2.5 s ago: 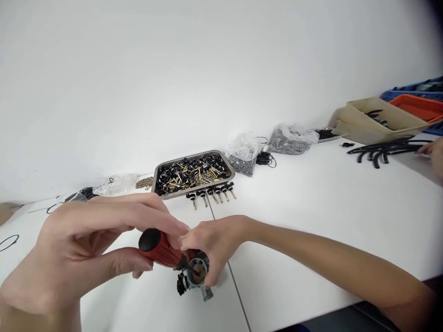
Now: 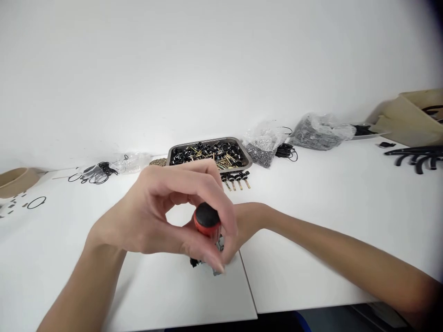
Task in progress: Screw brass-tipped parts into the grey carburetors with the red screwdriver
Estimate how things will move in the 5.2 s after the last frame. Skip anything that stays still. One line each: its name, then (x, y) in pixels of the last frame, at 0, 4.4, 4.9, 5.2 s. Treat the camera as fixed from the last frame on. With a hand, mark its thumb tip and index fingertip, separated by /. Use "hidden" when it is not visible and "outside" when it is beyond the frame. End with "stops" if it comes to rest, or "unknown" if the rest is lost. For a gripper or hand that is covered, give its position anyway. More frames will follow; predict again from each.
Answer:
red-handled screwdriver: (208, 224) hidden (199, 201) (201, 204)
grey carburetor: (211, 253) (207, 253) (199, 249) (231, 206)
right hand: (222, 270)/(204, 246) (210, 248)/(204, 250) (216, 251)/(210, 244) (250, 200)/(246, 195)

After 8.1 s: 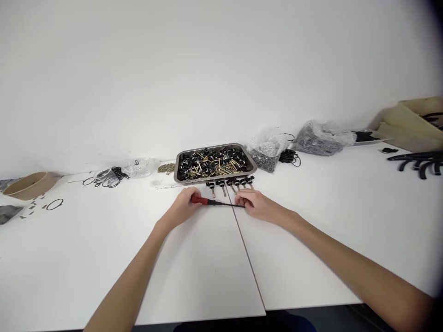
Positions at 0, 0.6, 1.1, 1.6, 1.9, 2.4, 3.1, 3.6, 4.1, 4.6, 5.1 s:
red-handled screwdriver: (213, 202) (213, 202) (211, 201) (213, 203) (212, 202) (212, 202) (209, 202) (209, 202) (212, 203) (219, 220) (220, 222)
black brass-tipped part: hidden hidden hidden hidden hidden hidden hidden (187, 165) (186, 146) (195, 187) (195, 194)
left hand: (199, 202)/(199, 199) (201, 202)/(199, 200) (199, 202)/(199, 199) (199, 202)/(199, 199) (199, 202)/(200, 199) (198, 203)/(199, 202) (198, 203)/(198, 202) (198, 203)/(199, 202) (199, 206)/(201, 200) (204, 226)/(210, 224) (206, 227)/(213, 226)
right hand: (250, 203)/(238, 206) (235, 179)/(224, 183) (199, 167)/(195, 168) (201, 170)/(197, 170) (204, 167)/(200, 169) (189, 148)/(185, 148) (185, 163)/(181, 165) (188, 168)/(182, 164) (187, 148)/(186, 143) (197, 186)/(193, 186) (199, 190)/(200, 198)

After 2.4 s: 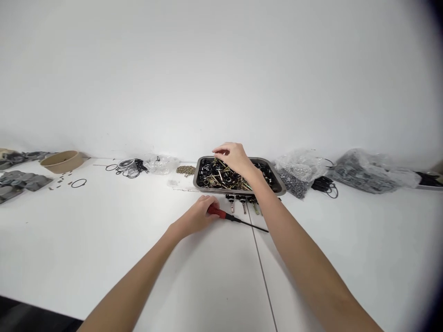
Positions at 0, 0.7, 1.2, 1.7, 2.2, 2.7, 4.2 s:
red-handled screwdriver: (231, 218) (228, 217) (229, 217) (231, 218) (238, 240) stops
black brass-tipped part: hidden hidden (208, 171) (216, 153) (217, 198) (215, 205) (221, 201)
left hand: (216, 214)/(218, 214) (216, 215)/(216, 214) (216, 214)/(216, 214) (217, 218)/(219, 212) (220, 243)/(227, 241) (222, 244)/(230, 244) (222, 243)/(231, 239)
right hand: (216, 155)/(211, 155) (207, 169)/(202, 170) (208, 174)/(203, 169) (215, 154)/(215, 150) (218, 197)/(213, 196) (218, 200)/(218, 210) (241, 170)/(237, 168)

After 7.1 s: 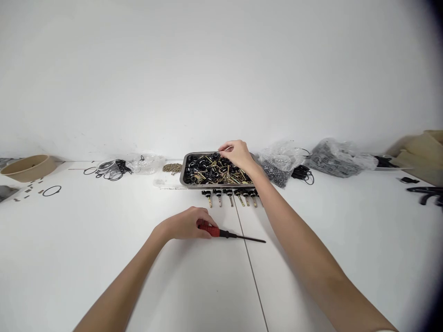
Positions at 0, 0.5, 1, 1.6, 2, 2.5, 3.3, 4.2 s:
black brass-tipped part: hidden hidden hidden (207, 158) (208, 141) (198, 156) (185, 187) (187, 205)
left hand: (211, 237)/(219, 232) (211, 237)/(219, 232) (211, 236)/(218, 232) (211, 236)/(218, 233) (210, 237)/(219, 231) (198, 195)/(199, 191) (190, 188)/(186, 188) (164, 183)/(167, 185)
right hand: (222, 154)/(219, 153) (211, 152)/(207, 151) (204, 162)/(201, 158) (206, 164)/(202, 151) (210, 141)/(208, 130) (202, 155)/(196, 151) (188, 182)/(182, 183) (268, 207)/(257, 209)

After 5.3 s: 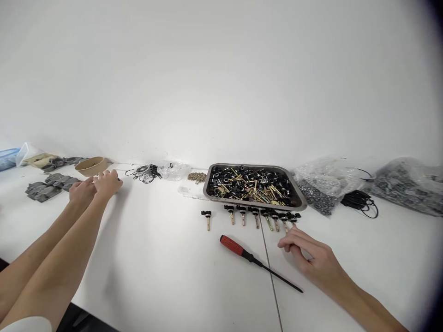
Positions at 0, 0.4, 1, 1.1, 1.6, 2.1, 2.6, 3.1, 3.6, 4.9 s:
grey carburetor: (115, 182) (122, 181) (221, 222) (247, 247) (302, 325) (259, 308) (248, 307) (250, 309) outside (261, 310)
left hand: (121, 180)/(117, 178) (131, 178)/(127, 175) (231, 189)/(224, 193) (257, 212)/(246, 214) (312, 304)/(299, 289) (262, 251)/(256, 253) (255, 238)/(249, 246) (246, 322)/(251, 290) outside/(278, 327) (210, 216)/(209, 212)
right hand: (290, 243)/(284, 250) (289, 239)/(281, 246) (298, 242)/(286, 248) (300, 243)/(287, 249) (295, 250)/(285, 257) (294, 252)/(284, 260) (294, 250)/(283, 259) (295, 248)/(283, 256) (296, 249)/(284, 257) (288, 254)/(278, 262)

